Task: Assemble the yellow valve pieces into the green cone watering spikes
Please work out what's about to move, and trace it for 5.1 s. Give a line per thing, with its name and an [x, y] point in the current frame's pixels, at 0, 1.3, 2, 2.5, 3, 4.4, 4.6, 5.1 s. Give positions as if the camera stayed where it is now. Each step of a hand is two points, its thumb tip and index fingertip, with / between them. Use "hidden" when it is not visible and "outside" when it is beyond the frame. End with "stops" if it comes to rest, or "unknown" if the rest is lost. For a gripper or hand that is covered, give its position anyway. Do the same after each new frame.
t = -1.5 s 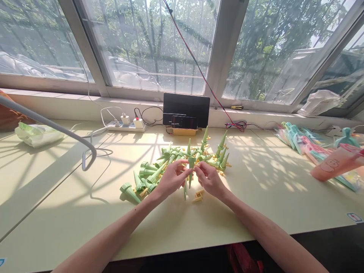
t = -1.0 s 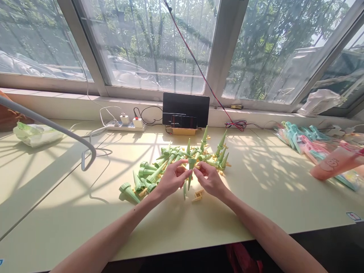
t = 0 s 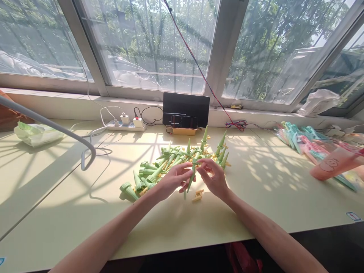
green cone watering spike: [193, 174] [195, 178] [193, 180] [192, 181] [191, 182] [195, 162] [194, 165] [194, 168]
right hand: [198, 168]/[197, 165] [198, 170]/[194, 171] [199, 171]/[194, 172] [200, 171]/[194, 173] [200, 171]/[193, 173] [201, 162]/[198, 161] [198, 163]/[196, 161] [198, 164]/[195, 159]

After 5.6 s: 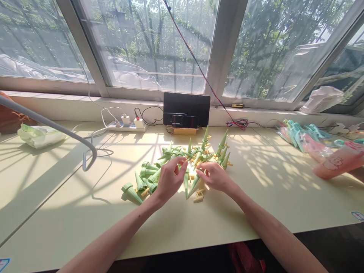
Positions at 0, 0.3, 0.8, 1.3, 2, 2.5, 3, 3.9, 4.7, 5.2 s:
green cone watering spike: hidden hidden hidden hidden hidden hidden hidden hidden [199, 159] [199, 168]
left hand: [188, 163]/[188, 163] [188, 164]/[188, 164] [187, 165]/[188, 164] [181, 161]/[182, 159] [180, 167]/[181, 166] [180, 171]/[180, 172] [174, 163]/[176, 164] [170, 165]/[169, 168] [194, 166]/[192, 174] [199, 169]/[197, 180]
right hand: [199, 170]/[197, 172] [199, 171]/[197, 172] [201, 173]/[195, 171] [191, 178]/[185, 173] [192, 179]/[187, 175] [190, 184]/[185, 182] [192, 177]/[189, 179] [197, 171]/[193, 174] [209, 158]/[205, 151] [204, 164]/[199, 159]

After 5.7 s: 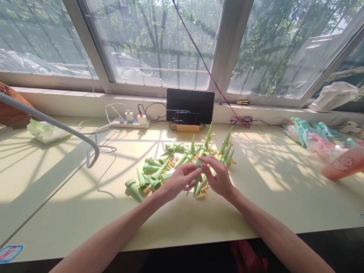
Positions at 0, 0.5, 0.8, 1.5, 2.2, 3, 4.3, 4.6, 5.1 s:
green cone watering spike: [198, 174] [200, 179] [192, 167] [194, 167] [193, 168] [194, 166] stops
left hand: [204, 170]/[203, 177] [208, 177]/[200, 181] [200, 165]/[192, 170] [200, 165]/[193, 170] [200, 165]/[193, 171] [197, 161]/[195, 155] [200, 167]/[197, 154] stops
right hand: [204, 164]/[198, 161] [216, 154]/[213, 152] [215, 154]/[212, 152] [213, 163]/[208, 159] [214, 163]/[210, 161] [203, 164]/[200, 163] stops

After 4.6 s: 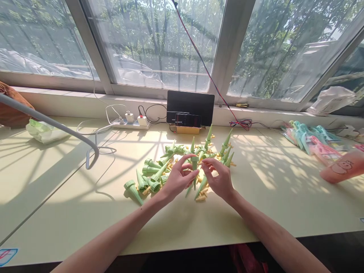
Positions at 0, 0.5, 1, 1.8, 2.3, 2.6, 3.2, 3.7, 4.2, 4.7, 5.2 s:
right hand: [204, 165]/[201, 165] [203, 166]/[200, 167] [202, 166]/[200, 169] [201, 168]/[196, 164] [200, 169]/[196, 167] [199, 170]/[196, 171] [201, 169]/[200, 173] [202, 168]/[203, 176] [201, 167]/[204, 177] [200, 169]/[197, 164] [199, 169]/[197, 166]

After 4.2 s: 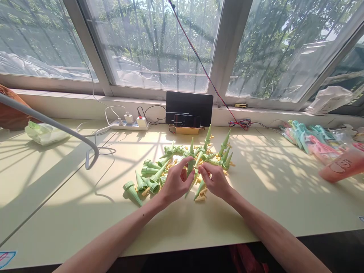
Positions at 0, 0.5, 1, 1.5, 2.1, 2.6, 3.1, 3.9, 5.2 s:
green cone watering spike: [190, 168] [190, 166] [191, 166] [191, 167] [191, 167] [193, 169] [193, 174] [192, 174] [190, 172]
right hand: [200, 168]/[203, 177] [199, 170]/[196, 164] [199, 169]/[196, 167] [199, 169]/[197, 167] [200, 170]/[197, 168] [201, 171]/[198, 171] [202, 170]/[200, 173] [199, 173]/[198, 177] [197, 174]/[202, 182]

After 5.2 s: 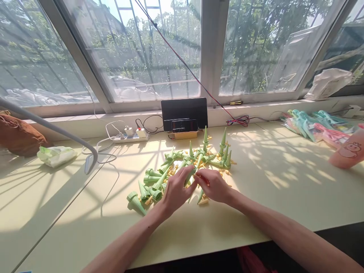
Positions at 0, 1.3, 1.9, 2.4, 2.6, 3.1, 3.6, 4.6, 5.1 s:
green cone watering spike: [191, 175] [190, 170] [190, 168] [190, 168] [190, 167] [192, 167] [195, 161] [193, 163] [196, 165]
yellow valve piece: [195, 175] [194, 175] hidden hidden hidden [196, 174] [199, 168] stops
left hand: [195, 178]/[195, 169] [197, 177]/[194, 172] [196, 178]/[195, 172] [197, 177]/[196, 173] [197, 177]/[196, 174] [195, 176]/[197, 172] [190, 171]/[188, 164] [195, 173]/[194, 167] [196, 172]/[197, 167]
right hand: [197, 176]/[203, 184] [195, 177]/[198, 181] [194, 178]/[200, 183] [195, 177]/[202, 183] [195, 176]/[202, 182] [195, 175]/[200, 179] [200, 170]/[199, 171] [200, 170]/[199, 174] [200, 170]/[201, 176]

